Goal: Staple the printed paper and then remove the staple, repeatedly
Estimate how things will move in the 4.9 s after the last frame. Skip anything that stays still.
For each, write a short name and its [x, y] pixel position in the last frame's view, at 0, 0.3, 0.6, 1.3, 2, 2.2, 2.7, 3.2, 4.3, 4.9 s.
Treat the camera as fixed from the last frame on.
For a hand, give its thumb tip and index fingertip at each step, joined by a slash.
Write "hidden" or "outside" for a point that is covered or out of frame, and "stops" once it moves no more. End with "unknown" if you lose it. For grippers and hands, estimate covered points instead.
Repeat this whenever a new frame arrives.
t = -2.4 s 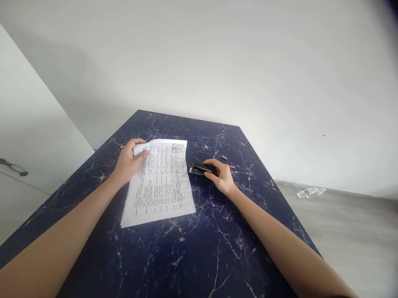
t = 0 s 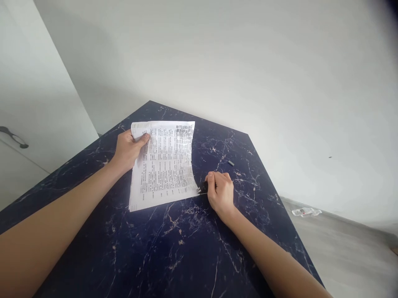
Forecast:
printed paper sheets: [164, 164] [163, 164] [163, 164] [162, 164] [164, 165] [162, 167] [164, 174] [153, 178] [138, 166] [133, 164]
black and orange stapler: [206, 186] [207, 188] [208, 188] [205, 187] [212, 186] [212, 187] [203, 187] [215, 178] stops
left hand: [151, 135]/[149, 133] [150, 136]/[149, 133] [151, 135]/[149, 133] [150, 135]/[148, 131] [151, 136]/[149, 133] [151, 140]/[148, 135] [183, 177]/[191, 167] [173, 180]/[183, 188] [145, 147]/[156, 154] [124, 153]/[148, 150]
right hand: [211, 173]/[207, 185] [213, 173]/[208, 186] [216, 172]/[209, 185] [212, 173]/[207, 185] [198, 179]/[201, 187] [198, 179]/[201, 187] [208, 174]/[206, 186] [226, 164]/[221, 176] stops

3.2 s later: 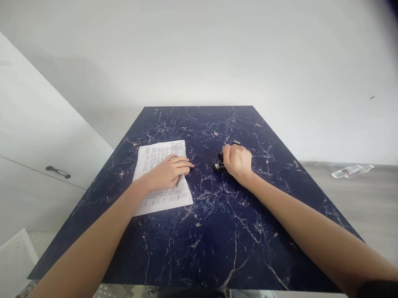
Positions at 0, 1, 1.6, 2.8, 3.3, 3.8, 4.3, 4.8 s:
printed paper sheets: [162, 176] [134, 170] [132, 170] [132, 172] [150, 177] [180, 196] [185, 175] [184, 169]
left hand: [180, 174]/[190, 178] [136, 152]/[153, 155] [122, 162]/[146, 154] [117, 158]/[140, 152] [166, 161]/[174, 159] [192, 192]/[201, 176] [197, 191]/[206, 172] [192, 184]/[209, 187]

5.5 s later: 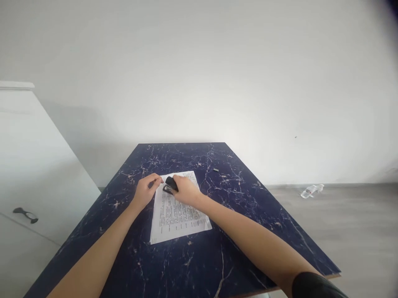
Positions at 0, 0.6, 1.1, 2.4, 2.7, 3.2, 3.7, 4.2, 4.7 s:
printed paper sheets: [178, 207] [225, 208] [221, 209] [186, 215] [190, 213] stops
black and orange stapler: [172, 186] [218, 190] [219, 196] [185, 202] [187, 201] [186, 193] [187, 193] [188, 193] [184, 193]
left hand: [162, 179]/[163, 185] [165, 181]/[165, 187] [144, 171]/[147, 175] [158, 181]/[155, 189] [175, 196]/[180, 189] [183, 207]/[182, 193] [182, 199]/[181, 192] [184, 200]/[182, 191] [184, 202]/[183, 192]
right hand: [175, 190]/[175, 187] [218, 195]/[219, 189] [201, 179]/[202, 171] [181, 196]/[172, 191] [189, 190]/[187, 191] [197, 195]/[193, 189] [212, 178]/[208, 167] [201, 189]/[197, 190] [198, 192]/[196, 187]

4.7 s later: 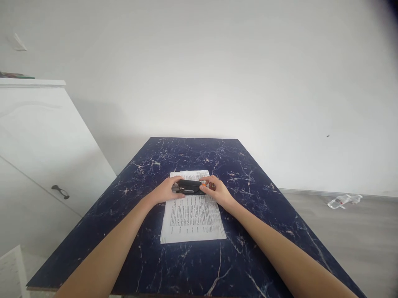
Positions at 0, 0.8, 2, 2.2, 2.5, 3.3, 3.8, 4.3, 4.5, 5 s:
black and orange stapler: [188, 187] [192, 183] [201, 184] [201, 183] [201, 184] [202, 184] [202, 184] [202, 184] [202, 184] [199, 185]
small strip of staples: [233, 174] [233, 174] [233, 174] [233, 174] [233, 174] [230, 167] [237, 170] [243, 167] [233, 170] [236, 173]
left hand: [186, 196]/[187, 186] [181, 174]/[185, 175] [184, 175]/[188, 174] [185, 175]/[189, 174] [189, 180]/[190, 177] [175, 169]/[173, 172] [159, 168]/[162, 163] [161, 174]/[164, 174] [170, 171]/[171, 171] [175, 175]/[180, 175]
right hand: [201, 187]/[200, 183] [203, 195]/[192, 195] [205, 187]/[205, 177] [206, 187]/[204, 179] [205, 185]/[203, 176] [229, 167]/[227, 167] [236, 171]/[235, 169] [241, 166]/[240, 169] [232, 167]/[231, 171] [201, 189]/[196, 178]

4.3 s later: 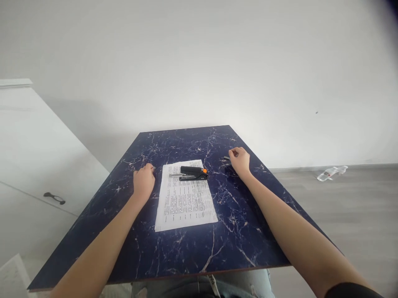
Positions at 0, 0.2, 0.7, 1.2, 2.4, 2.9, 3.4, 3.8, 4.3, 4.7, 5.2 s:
black and orange stapler: [193, 173] [193, 173] [191, 174] [191, 173] [190, 173] [190, 173] [193, 174] [192, 177] [192, 177] [191, 177] [213, 163]
small strip of staples: [233, 151] [223, 156] [227, 158] stops
left hand: [152, 168]/[155, 168] [159, 164]/[161, 164] [165, 168]/[170, 167] [166, 168]/[172, 164] [175, 176]/[177, 174] [174, 177]/[176, 175] [171, 180]/[174, 180] [178, 182]/[179, 185] [178, 178]/[181, 174] [180, 178]/[182, 174] [170, 178]/[163, 180]
right hand: [231, 151]/[230, 154] [222, 153]/[221, 157] [192, 178]/[186, 168] [195, 177]/[188, 167] [195, 177]/[188, 168] [195, 177]/[188, 168] [195, 176]/[193, 170] [194, 179]/[191, 172] [194, 179]/[190, 172] [192, 180]/[189, 172] [212, 165]/[213, 159]

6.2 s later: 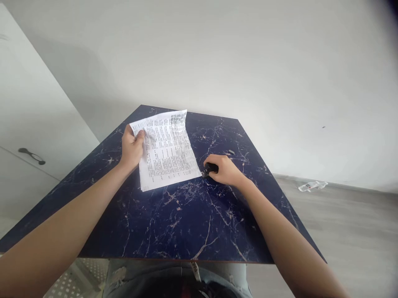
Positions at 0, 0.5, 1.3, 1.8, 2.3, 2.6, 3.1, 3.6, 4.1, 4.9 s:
printed paper sheets: [165, 152] [167, 158] [171, 160] [170, 159] [169, 160] [169, 160] [166, 159] [187, 180] [206, 190] [223, 193]
black and orange stapler: [211, 170] [209, 170] [208, 171] [206, 172] [213, 173] [212, 171] [213, 172] [196, 167] [209, 182] [234, 192]
left hand: [145, 130]/[142, 131] [149, 135]/[145, 136] [153, 139]/[149, 138] [152, 139]/[148, 138] [152, 140]/[148, 138] [152, 141]/[149, 138] [150, 138]/[147, 138] [169, 159]/[164, 157] [169, 150]/[164, 153] [165, 146]/[161, 155]
right hand: [215, 172]/[206, 170] [204, 167]/[198, 167] [198, 163]/[196, 168] [200, 162]/[195, 168] [196, 166]/[196, 171] [197, 164]/[195, 167] [210, 175]/[208, 170] [194, 167]/[199, 168] [209, 183]/[211, 181] [211, 159]/[217, 149]

